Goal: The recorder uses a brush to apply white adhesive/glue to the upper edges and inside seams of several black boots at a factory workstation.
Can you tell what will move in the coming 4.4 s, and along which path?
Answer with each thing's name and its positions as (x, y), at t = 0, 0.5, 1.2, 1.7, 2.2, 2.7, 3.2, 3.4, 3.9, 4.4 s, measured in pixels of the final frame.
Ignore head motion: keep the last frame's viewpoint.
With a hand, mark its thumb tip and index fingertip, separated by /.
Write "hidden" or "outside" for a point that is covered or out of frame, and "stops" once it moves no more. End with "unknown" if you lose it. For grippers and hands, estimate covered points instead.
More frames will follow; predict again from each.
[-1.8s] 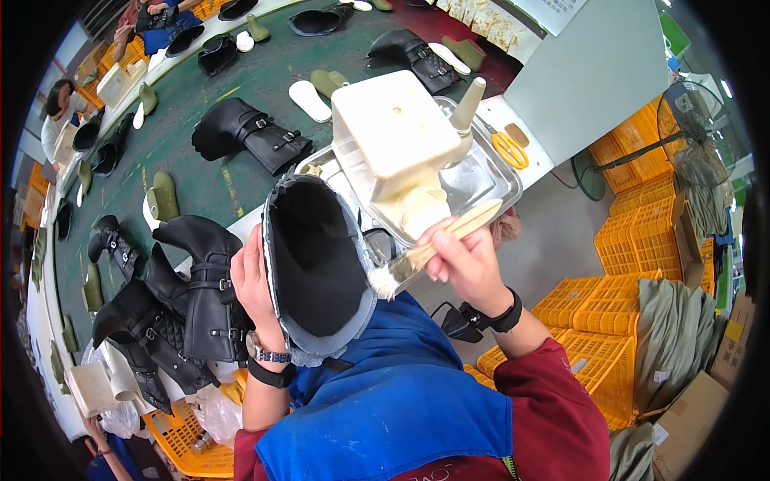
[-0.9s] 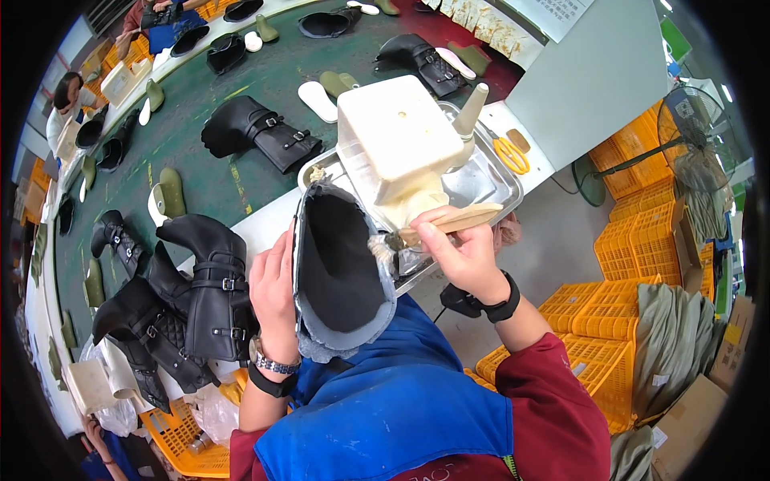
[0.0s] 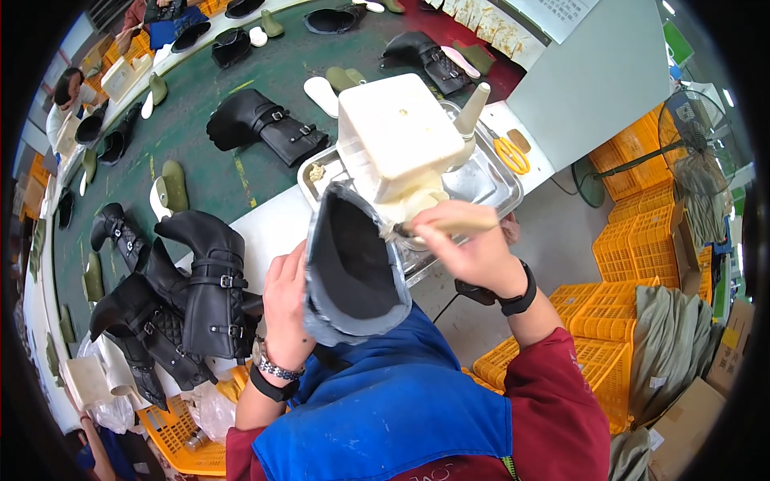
wooden-handled glue brush: (439, 226) (396, 240) (347, 242) (300, 259) (336, 241) (346, 242) (300, 247) (297, 251) (345, 266) (377, 280)
black buckled boot: (354, 267) (285, 252) (238, 217) (194, 213) (46, 316) (55, 308) (70, 308) (74, 315) stops
left hand: (323, 292)/(312, 247) (270, 257)/(265, 229) (271, 317)/(263, 272) (233, 322)/(218, 287) (71, 366)/(61, 359) (70, 324)/(62, 327) (81, 320)/(79, 339) (83, 332)/(79, 346) (127, 468)/(99, 430) unknown
right hand: (418, 237)/(415, 225) (380, 282)/(390, 253) (326, 267)/(338, 252) (286, 278)/(291, 270) (322, 262)/(328, 254) (338, 259)/(340, 254) (297, 265)/(297, 256) (294, 269)/(292, 261) (337, 277)/(334, 276) (366, 289)/(365, 288)

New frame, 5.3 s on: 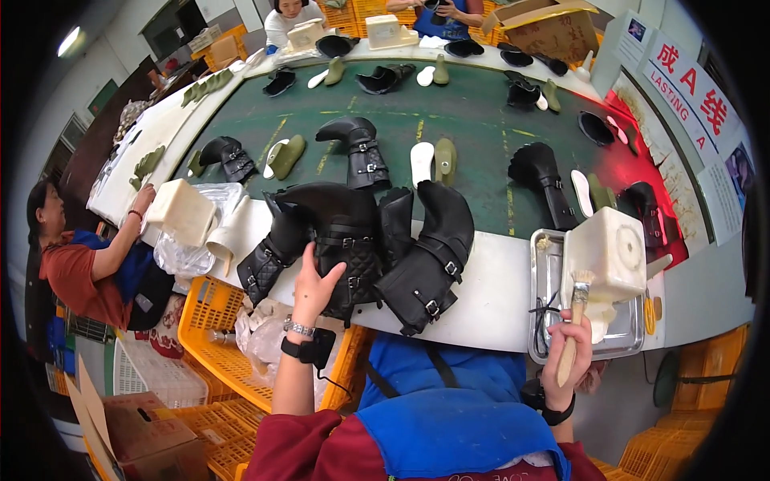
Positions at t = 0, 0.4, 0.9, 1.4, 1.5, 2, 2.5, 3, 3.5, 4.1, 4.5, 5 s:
wooden-handled glue brush: (573, 329) (561, 325) (547, 319) (553, 330) (561, 320) (570, 319) (565, 326) (473, 362) (492, 366) (587, 324) (613, 332) (601, 327)
black buckled boot: (432, 259) (432, 259) (432, 259) (462, 254) (468, 242) (478, 277) (486, 299) (458, 266) (461, 277) (418, 248) (439, 269) hidden
black buckled boot: (345, 244) (388, 250) (368, 245) stops
left hand: (339, 264)/(319, 241) (383, 279)/(370, 257) (369, 271)/(350, 242) (441, 278)/(439, 261) (435, 278)/(435, 257) (416, 314)/(425, 290) (429, 323)/(428, 283) (452, 351)/(447, 282) (454, 335)/(443, 274) (414, 306)/(423, 263) (406, 274)/(455, 275) unknown

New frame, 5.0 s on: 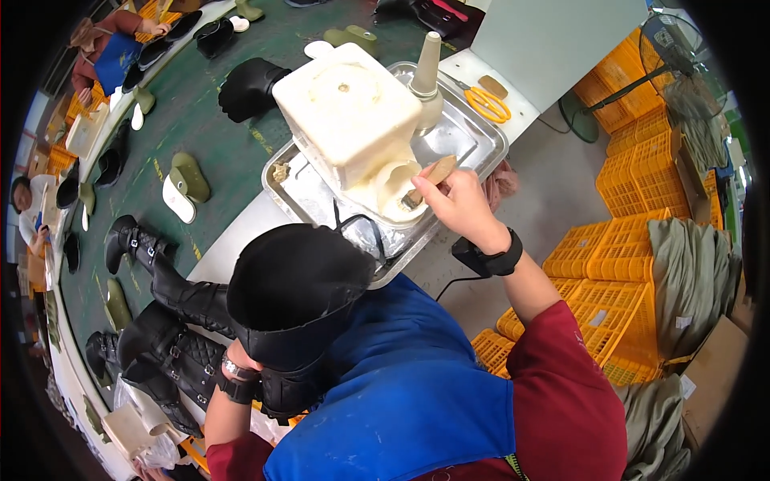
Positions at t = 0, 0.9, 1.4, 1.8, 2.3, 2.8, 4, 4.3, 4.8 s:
wooden-handled glue brush: (428, 182) (414, 193) (417, 190) (417, 180) (411, 173) (412, 181) (602, 267) (644, 240) (642, 137)
black buckled boot: hidden hidden hidden hidden hidden (345, 316) (325, 333) (311, 353) (319, 326)
right hand: (420, 182)/(425, 181) (401, 203)/(394, 193) (400, 195)/(395, 195) (396, 190)/(394, 190) (401, 169)/(391, 175) (397, 183)/(392, 185) (612, 265)/(607, 268) (655, 241)/(651, 243) (680, 113)/(653, 110)

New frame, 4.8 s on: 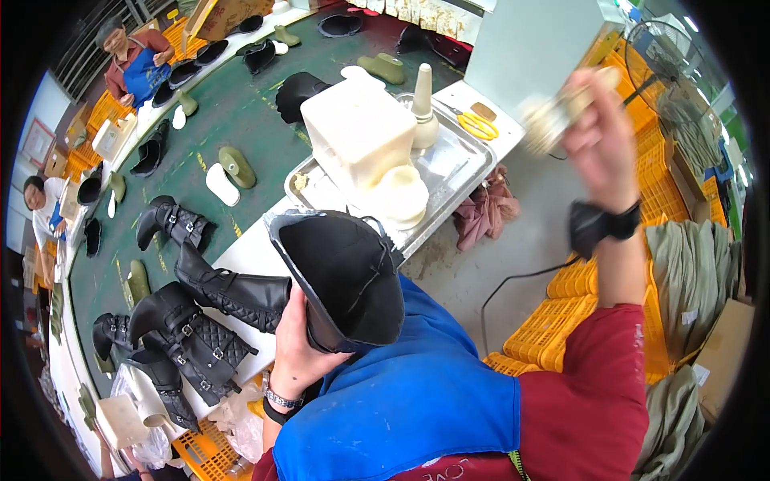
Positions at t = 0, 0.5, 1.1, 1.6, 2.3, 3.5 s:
wooden-handled glue brush: (570, 108) (381, 159) (372, 166) (428, 178) (434, 156) (356, 177)
black buckled boot: (338, 280) (346, 279) (306, 265) (308, 251) (310, 245) (302, 249)
left hand: (355, 346)/(303, 277) (353, 350)/(322, 276) (324, 325)/(275, 268) (334, 306)/(270, 254) (337, 299)/(276, 245) (321, 304)/(273, 249)
right hand: (597, 83)/(573, 87) (362, 164)/(364, 169) (357, 171)/(360, 174) (421, 177)/(424, 186) (431, 146)/(425, 159) (343, 180)/(347, 180)

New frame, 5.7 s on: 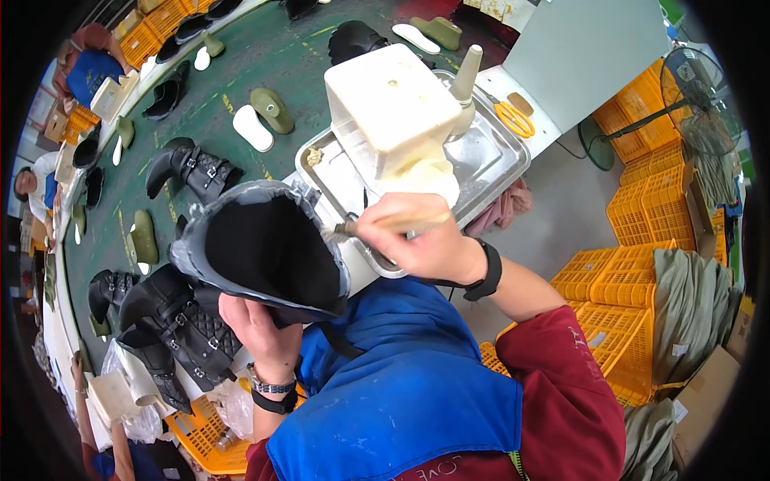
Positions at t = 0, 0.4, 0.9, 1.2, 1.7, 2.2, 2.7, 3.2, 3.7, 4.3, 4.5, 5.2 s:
wooden-handled glue brush: (385, 225) (396, 207) (411, 202) (379, 204) (363, 207) (418, 205) (435, 217) (373, 273) (360, 281) (468, 187) (484, 183) (442, 198)
black buckled boot: (265, 250) (198, 266) (214, 266) (214, 270) (216, 275) (223, 272) (234, 271) (236, 311) (245, 305) (205, 275) (243, 292) (327, 311)
left hand: (294, 296)/(249, 273) (280, 314)/(208, 285) (290, 314)/(231, 290) (291, 322)/(218, 291) (291, 325)/(220, 295) (296, 325)/(227, 294) (303, 327)/(236, 297) (285, 340)/(230, 324) (282, 321)/(223, 303) (230, 331)/(196, 277) (214, 323)/(237, 263) (262, 355)/(288, 282)
right hand: (368, 223)/(370, 221) (396, 209)/(394, 206) (401, 205)/(411, 213) (373, 206)/(381, 203) (362, 203)/(376, 210) (415, 206)/(416, 206) (432, 213)/(432, 219) (367, 269)/(363, 265) (346, 285)/(348, 285) (491, 171)/(466, 176) (509, 166)/(484, 174) (422, 206)/(408, 196)

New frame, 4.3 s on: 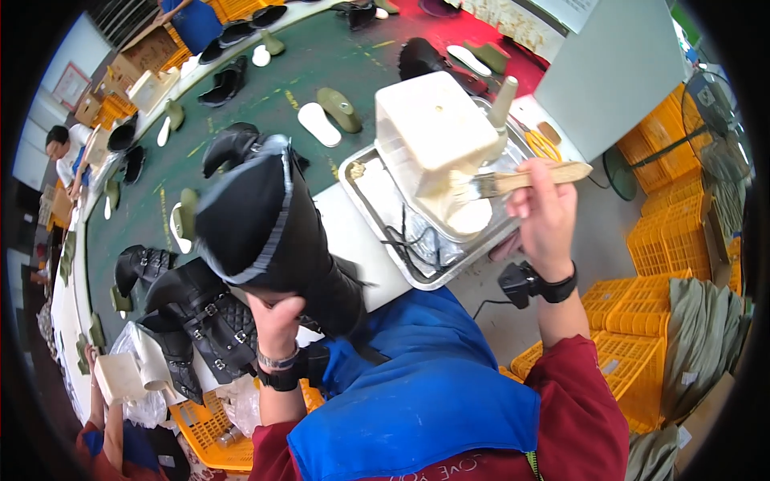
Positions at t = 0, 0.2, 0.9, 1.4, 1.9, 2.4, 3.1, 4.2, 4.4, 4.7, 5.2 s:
wooden-handled glue brush: (520, 180) (530, 180) (511, 174) (468, 226) (435, 214) (487, 216) (479, 219) (396, 269) (382, 279) (384, 273) (395, 257)
black buckled boot: (274, 240) (307, 264) (384, 291) (407, 305) (409, 312) (381, 314) (288, 267) (283, 237) (260, 232) (180, 259) (92, 318)
left hand: (293, 295)/(261, 244) (274, 288)/(302, 238) (318, 325)/(345, 266) (343, 330)/(367, 292) (335, 348)/(364, 282) (318, 364)/(336, 290) (254, 273)/(309, 254) (319, 324)/(322, 283) (299, 326)/(298, 286) (217, 340)/(213, 321) (102, 349)/(101, 342)
right hand: (537, 168)/(518, 173) (549, 167)/(530, 174) (499, 178)/(486, 173) (460, 244)/(460, 235) (420, 242)/(416, 233) (474, 227)/(473, 225) (483, 213)/(468, 213) (362, 260)/(358, 241) (349, 268)/(343, 248) (357, 262)/(347, 241) (370, 243)/(362, 233)

